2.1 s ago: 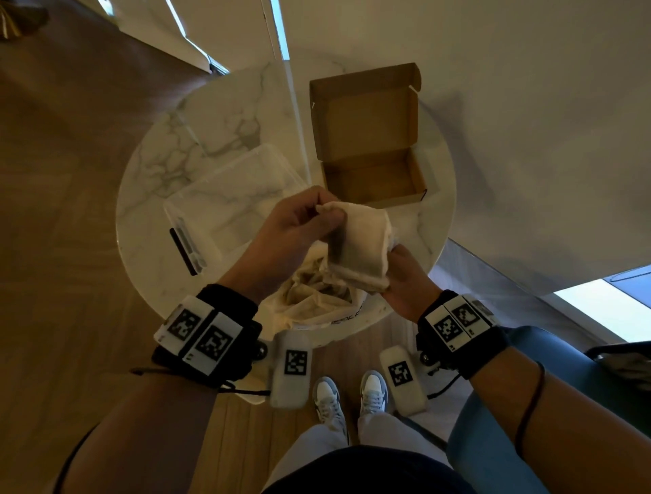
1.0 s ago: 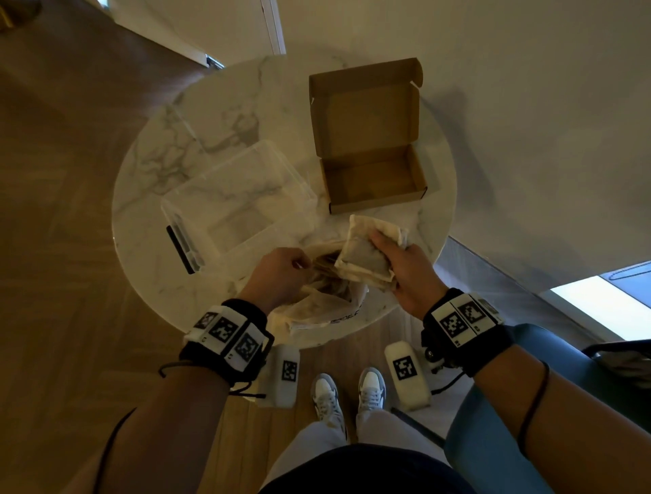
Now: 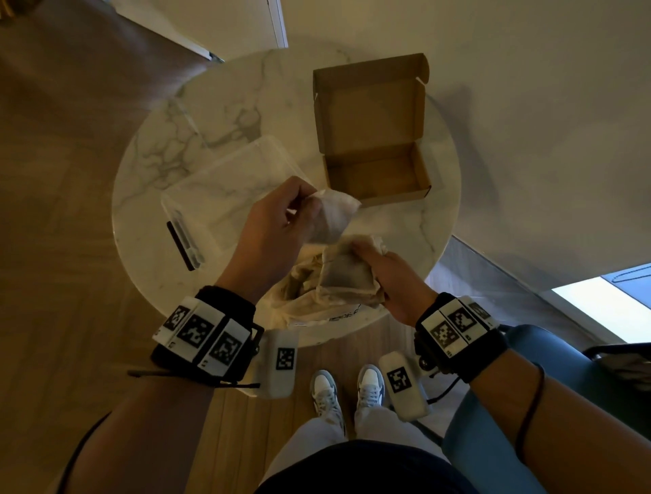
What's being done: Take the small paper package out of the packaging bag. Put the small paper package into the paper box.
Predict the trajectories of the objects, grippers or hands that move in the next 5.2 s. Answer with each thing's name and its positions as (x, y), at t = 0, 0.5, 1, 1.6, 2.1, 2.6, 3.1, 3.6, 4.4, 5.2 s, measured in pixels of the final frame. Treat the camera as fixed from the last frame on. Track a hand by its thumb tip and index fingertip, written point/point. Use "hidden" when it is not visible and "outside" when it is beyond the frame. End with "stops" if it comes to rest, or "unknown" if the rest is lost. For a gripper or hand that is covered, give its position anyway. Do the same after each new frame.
stack of small white paper packets: (348, 271) (362, 254) (361, 241) (360, 235) (365, 238) (360, 230) (349, 189) (343, 160) (336, 164) (343, 165)
left hand: (314, 199)/(318, 208) (360, 270)/(363, 268) (372, 259)/(365, 256) (345, 218)/(339, 215) (359, 223)/(357, 220) (358, 220)/(355, 205) (319, 239)/(319, 243) (331, 263)/(323, 276) (330, 265)/(322, 274) (322, 268)/(310, 282)
right hand: (354, 238)/(344, 251) (384, 219)/(339, 242) (366, 223)/(349, 235) (362, 220)/(349, 219) (356, 220)/(346, 216) (340, 215)/(343, 214) (335, 184)/(347, 181) (338, 162)/(346, 151) (332, 167)/(333, 146) (361, 171)/(363, 159)

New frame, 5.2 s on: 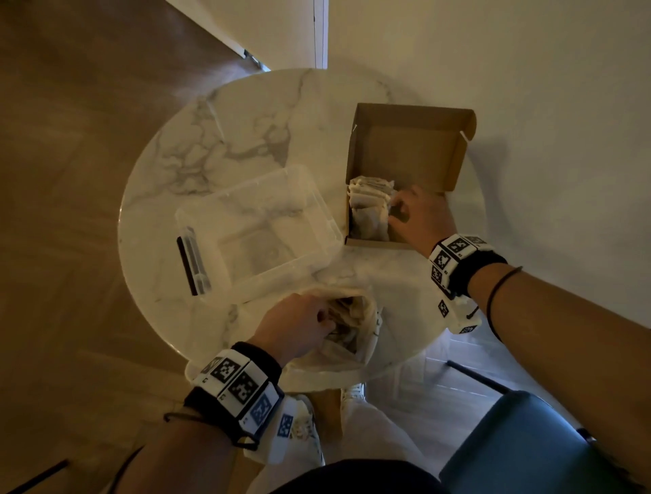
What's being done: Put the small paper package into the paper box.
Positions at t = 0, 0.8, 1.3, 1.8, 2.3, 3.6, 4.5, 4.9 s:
stack of small white paper packets: hidden hidden hidden hidden hidden (374, 330) (416, 320) (406, 331)
left hand: (333, 318)/(319, 330) (329, 312)/(318, 322) (332, 313)/(323, 319) (330, 316)/(316, 324) (347, 320)/(360, 309) (376, 310)/(378, 321) (354, 319)/(364, 311) (347, 302)/(340, 318)
right hand: (389, 218)/(393, 205) (371, 197)/(372, 197) (366, 205)/(369, 204) (380, 197)/(383, 201) (380, 270)/(384, 279) (363, 326)/(356, 324) (424, 310)/(411, 314) (414, 314)/(406, 322)

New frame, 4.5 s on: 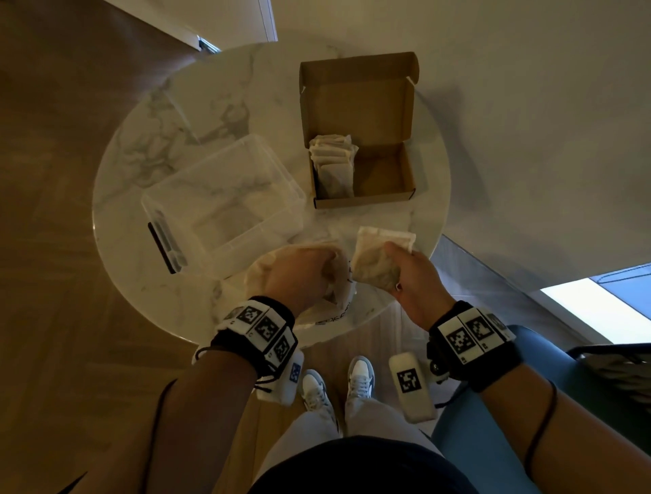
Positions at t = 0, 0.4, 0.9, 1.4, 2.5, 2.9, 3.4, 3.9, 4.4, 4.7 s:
stack of small white paper packets: (380, 257) (372, 268) (335, 295) (337, 287) (372, 289) (374, 280) (360, 287) (362, 275) (354, 266) (346, 260)
small white paper packet: hidden hidden hidden hidden hidden (325, 266) (322, 279) (337, 270) (342, 266) hidden
left hand: (327, 270)/(337, 262) (316, 252)/(312, 269) (307, 228)/(316, 235) (331, 310)/(340, 312) unknown
right hand: (386, 246)/(374, 251) (379, 252)/(371, 260) (339, 272)/(332, 280) (341, 253)/(313, 271) (363, 273)/(364, 287) (368, 264)/(367, 288) (343, 264)/(340, 279) (354, 259)/(346, 264) (344, 238)/(336, 249) (363, 226)/(324, 234)

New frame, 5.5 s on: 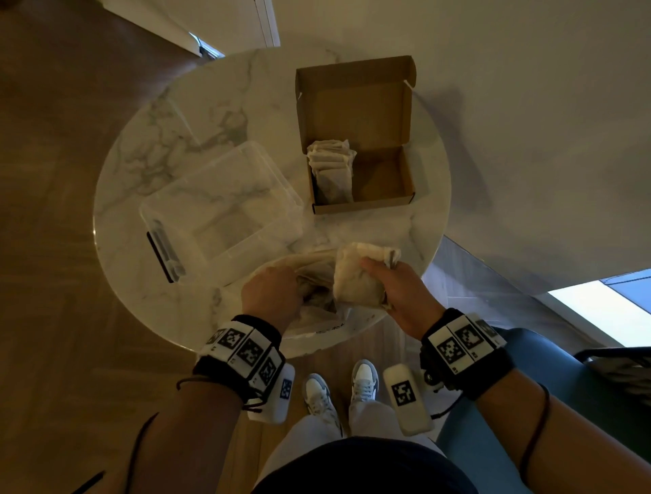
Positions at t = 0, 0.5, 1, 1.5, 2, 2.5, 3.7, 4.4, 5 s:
stack of small white paper packets: (362, 275) (358, 282) (342, 287) (351, 271) (349, 268) (350, 268) (367, 273) (371, 274) (365, 279)
small white paper packet: hidden (321, 267) (310, 246) hidden hidden hidden hidden hidden hidden
left hand: (303, 279)/(290, 293) (297, 244)/(301, 258) (295, 240)/(296, 255) (341, 288)/(339, 289) (361, 301)/(358, 300) (330, 267)/(318, 281) (296, 282)/(301, 281) (311, 260)/(305, 268) (295, 290)/(294, 301)
right hand: (361, 257)/(355, 260) (350, 263)/(345, 270) (349, 264)/(342, 272) (375, 237)/(327, 256) (348, 250)/(331, 258) (351, 245)/(331, 250) (369, 252)/(357, 253) (367, 255)/(359, 256) (360, 259)/(355, 264)

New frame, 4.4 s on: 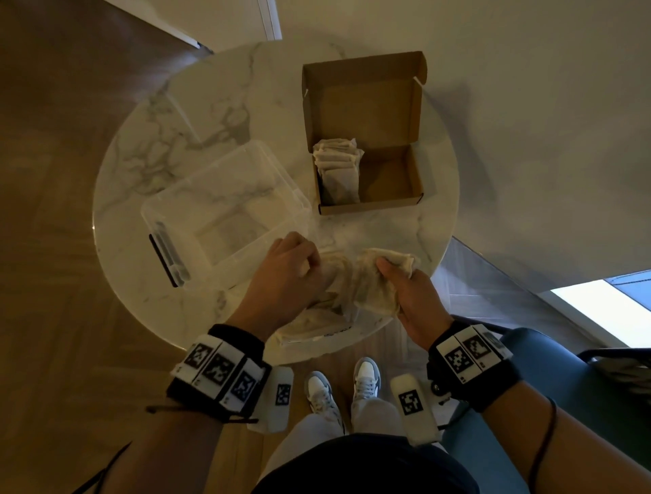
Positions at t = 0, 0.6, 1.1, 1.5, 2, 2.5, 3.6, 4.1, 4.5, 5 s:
stack of small white paper packets: (382, 279) (376, 283) (371, 285) (371, 284) (370, 289) (368, 288) (348, 286) (374, 272) (374, 280) (375, 282)
left hand: (323, 266)/(316, 273) (304, 295)/(302, 305) (317, 294)/(320, 296) (297, 287)/(285, 307) (293, 272)/(275, 301) (296, 278)/(272, 295) (345, 241)/(342, 245) (308, 289)/(308, 309) (301, 289)/(304, 306) (338, 315)/(336, 300)
right hand: (378, 259)/(370, 260) (372, 264)/(365, 268) (366, 265)/(361, 268) (363, 260)/(358, 269) (364, 268)/(357, 269) (356, 266)/(351, 267) (346, 266)/(332, 263) (376, 259)/(364, 254) (374, 266)/(365, 261) (375, 267)/(365, 262)

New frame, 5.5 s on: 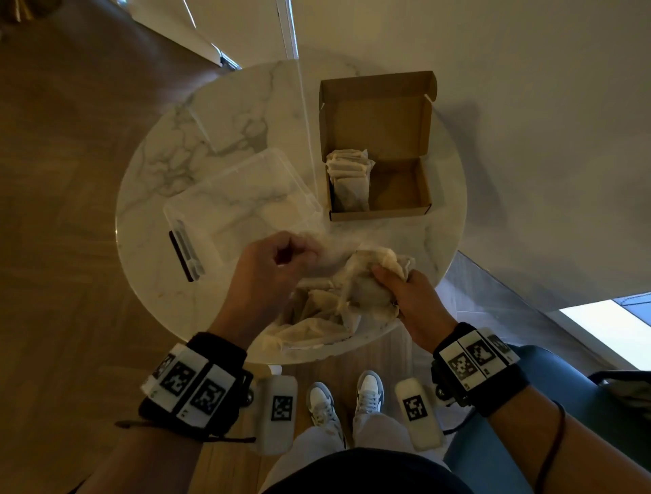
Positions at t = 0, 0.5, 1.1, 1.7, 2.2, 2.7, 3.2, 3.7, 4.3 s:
stack of small white paper packets: (374, 282) (353, 303) (363, 297) (358, 196) (342, 181) (345, 185) (340, 175) (344, 182) (348, 183)
small white paper packet: (331, 255) (354, 240) hidden hidden hidden hidden hidden hidden hidden
left hand: (310, 253)/(318, 249) (331, 236)/(345, 236) (348, 305)/(359, 307) (329, 295)/(326, 309) (322, 292)/(319, 303) (321, 290)/(318, 303) (323, 289)/(319, 299) (319, 291)/(317, 302) (318, 286)/(309, 301)
right hand: (376, 264)/(367, 269) (357, 267)/(343, 277) (367, 260)/(339, 270) (351, 194)/(357, 178) (340, 182)/(337, 160) (344, 194)/(346, 175) (343, 150)/(339, 162) (343, 184)/(347, 161) (369, 188)/(365, 180)

